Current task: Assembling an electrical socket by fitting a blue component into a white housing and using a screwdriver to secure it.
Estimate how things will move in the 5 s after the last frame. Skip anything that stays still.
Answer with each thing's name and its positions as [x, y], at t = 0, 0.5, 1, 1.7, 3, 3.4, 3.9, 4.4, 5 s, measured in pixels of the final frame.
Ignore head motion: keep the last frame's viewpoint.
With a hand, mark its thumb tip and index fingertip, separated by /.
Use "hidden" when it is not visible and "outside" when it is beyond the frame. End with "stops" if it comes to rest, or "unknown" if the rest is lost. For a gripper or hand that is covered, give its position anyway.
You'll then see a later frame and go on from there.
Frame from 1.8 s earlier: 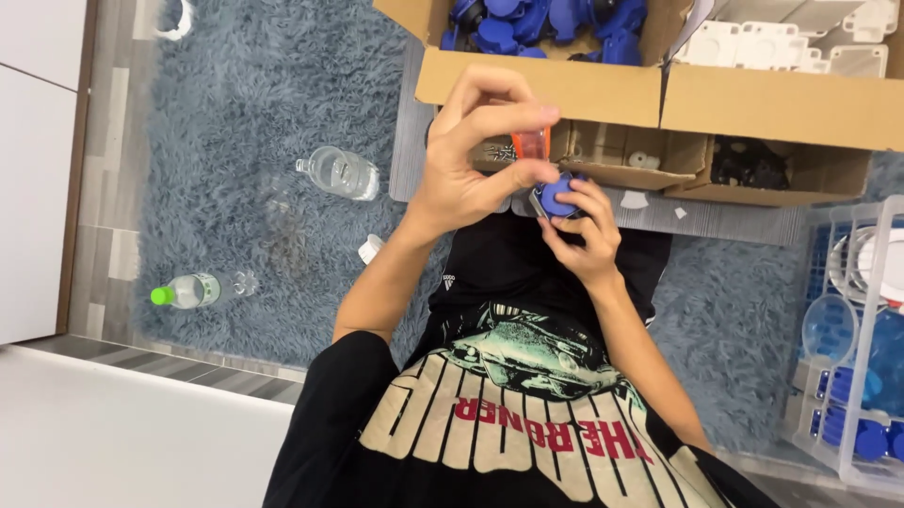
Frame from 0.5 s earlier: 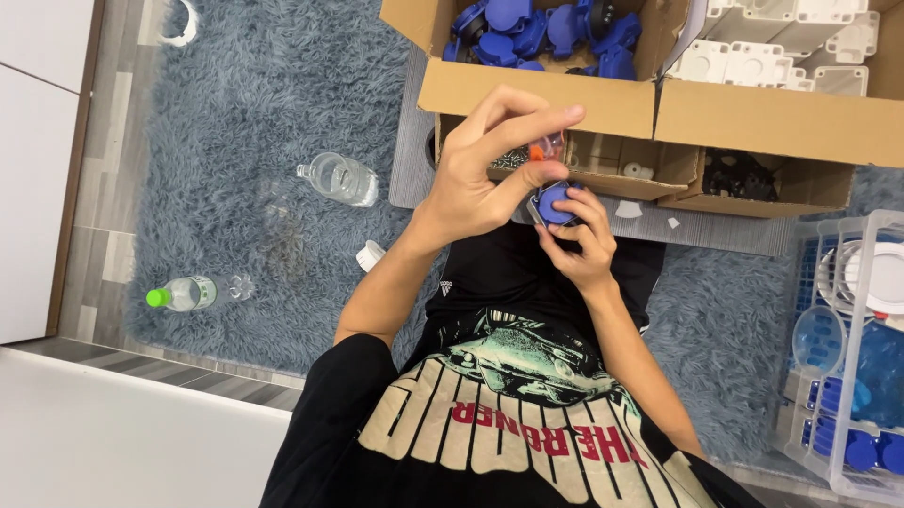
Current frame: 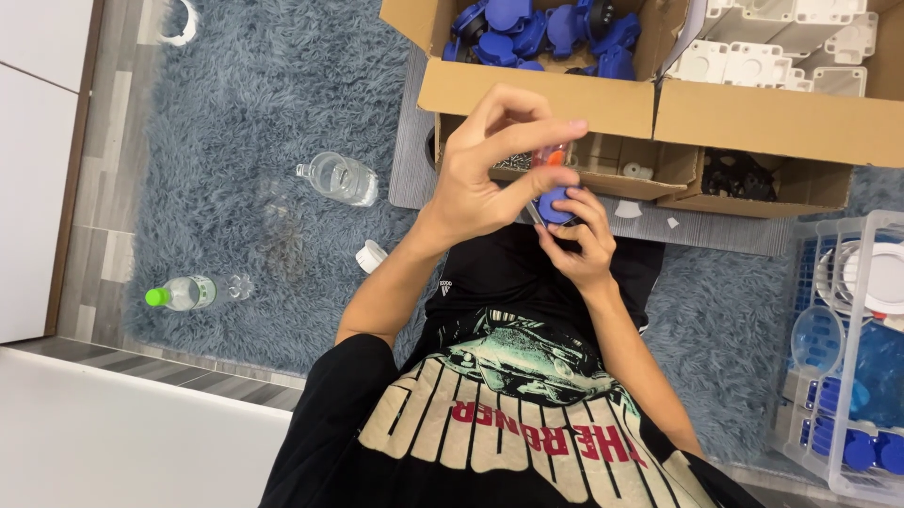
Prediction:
left hand: [572, 177]/[580, 120] [573, 183]/[585, 124] [570, 177]/[583, 135] [557, 161]/[586, 119] [548, 153]/[586, 113] [551, 156]/[581, 111] [554, 172]/[577, 115] [568, 173]/[579, 123] [555, 160]/[586, 112]

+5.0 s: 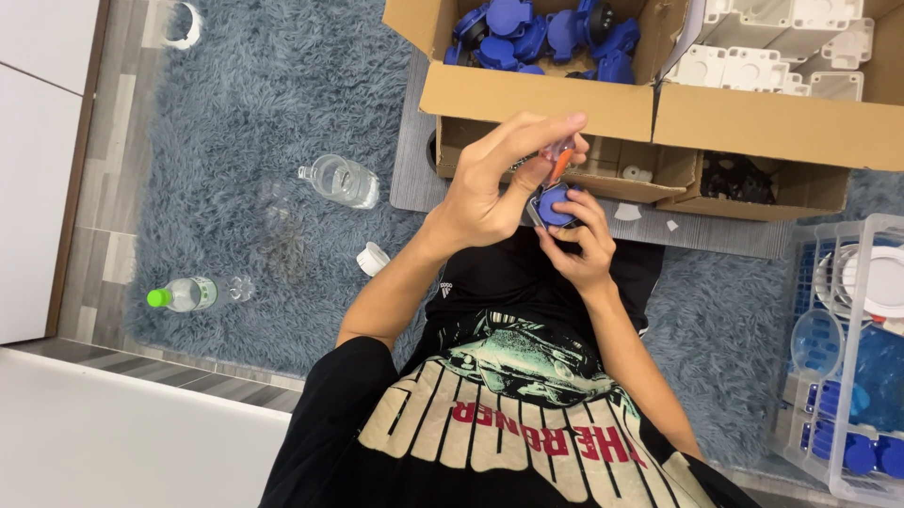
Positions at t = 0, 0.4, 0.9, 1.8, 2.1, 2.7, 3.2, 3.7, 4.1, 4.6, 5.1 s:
orange-handled screwdriver: [558, 165] [556, 159] [552, 151] [547, 153] [542, 191] [566, 376] [559, 374] [552, 376] [553, 369] [557, 360] [551, 349]
left hand: [556, 162]/[586, 115] [576, 175]/[582, 112] [566, 165]/[583, 111] [568, 166]/[562, 106] [561, 193]/[565, 163] [546, 358]/[592, 382] [545, 363]/[576, 378] [540, 374]/[564, 381] [537, 377]/[566, 380] [539, 363]/[568, 351] [560, 232]/[558, 193]
right hand: [538, 225]/[552, 229] [538, 225]/[551, 229] [538, 224]/[552, 228] [537, 226]/[550, 230] [537, 228]/[551, 229] [550, 263]/[558, 255] [549, 258]/[559, 249] [549, 242]/[556, 244] [547, 251]/[560, 247] [555, 255]/[558, 253] [552, 252]/[555, 252]

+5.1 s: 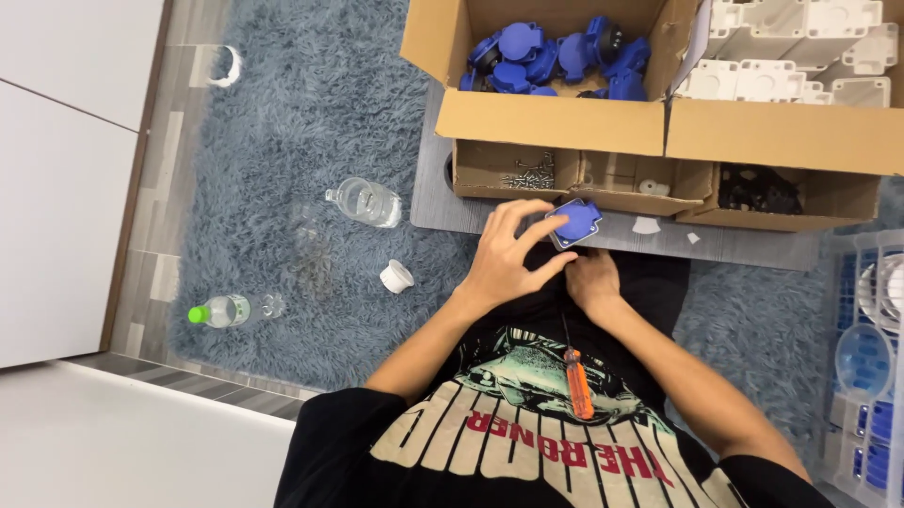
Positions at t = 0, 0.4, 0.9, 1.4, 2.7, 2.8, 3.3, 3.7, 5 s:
white socket housing with blue cap: [572, 223] [571, 227] [573, 223] [594, 283] [586, 280] [586, 280] [581, 286] [574, 291] hidden
left hand: [574, 253]/[569, 215] [580, 246]/[569, 201] [580, 241]/[571, 200] [581, 302]/[592, 258] [561, 304]/[569, 264] [560, 304]/[569, 266] [566, 306]/[569, 257] [566, 312]/[569, 258] [580, 256]/[584, 231]
right hand: [574, 271]/[577, 271] [572, 268]/[579, 269] [569, 276]/[568, 264] [644, 262]/[584, 263] [602, 288]/[596, 246] [600, 290]/[597, 245] [575, 314]/[588, 259] [593, 295]/[592, 251] unknown

